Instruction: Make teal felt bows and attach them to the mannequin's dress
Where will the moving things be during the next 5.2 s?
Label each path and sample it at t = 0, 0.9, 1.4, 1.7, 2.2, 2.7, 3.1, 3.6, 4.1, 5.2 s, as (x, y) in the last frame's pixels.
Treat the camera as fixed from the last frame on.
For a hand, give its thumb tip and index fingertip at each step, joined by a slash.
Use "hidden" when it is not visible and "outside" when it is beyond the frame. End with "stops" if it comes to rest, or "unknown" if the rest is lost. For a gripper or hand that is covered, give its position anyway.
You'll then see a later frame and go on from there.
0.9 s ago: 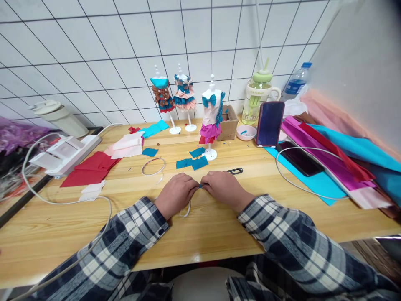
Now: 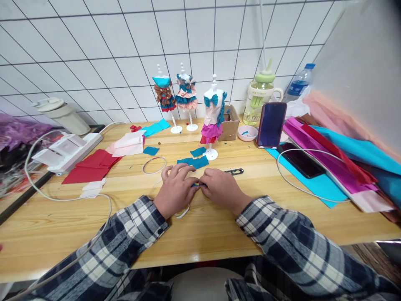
small folded teal felt piece: (197, 184) (195, 174) (193, 174) (193, 173) (193, 174) (194, 174) (192, 172) (193, 173) (200, 173) (200, 179)
black thread snips: (234, 172) (223, 174) (225, 169) (220, 181) (218, 181) (217, 183) hidden hidden hidden hidden
left hand: (198, 186)/(199, 184) (190, 179)/(190, 182) (188, 179)/(188, 182) (188, 178)/(188, 182) (188, 179)/(188, 181) (189, 179)/(188, 182) (190, 177)/(189, 180) (191, 175)/(190, 178) (193, 179)/(194, 179) (191, 179)/(194, 181)
right hand: (203, 185)/(203, 185) (224, 172)/(217, 171) (225, 174)/(226, 170) (220, 179)/(220, 170) (217, 177)/(210, 182) (216, 178)/(213, 180) (208, 171)/(207, 171) (194, 180)/(194, 181) (194, 178)/(195, 182) (193, 184)/(195, 182)

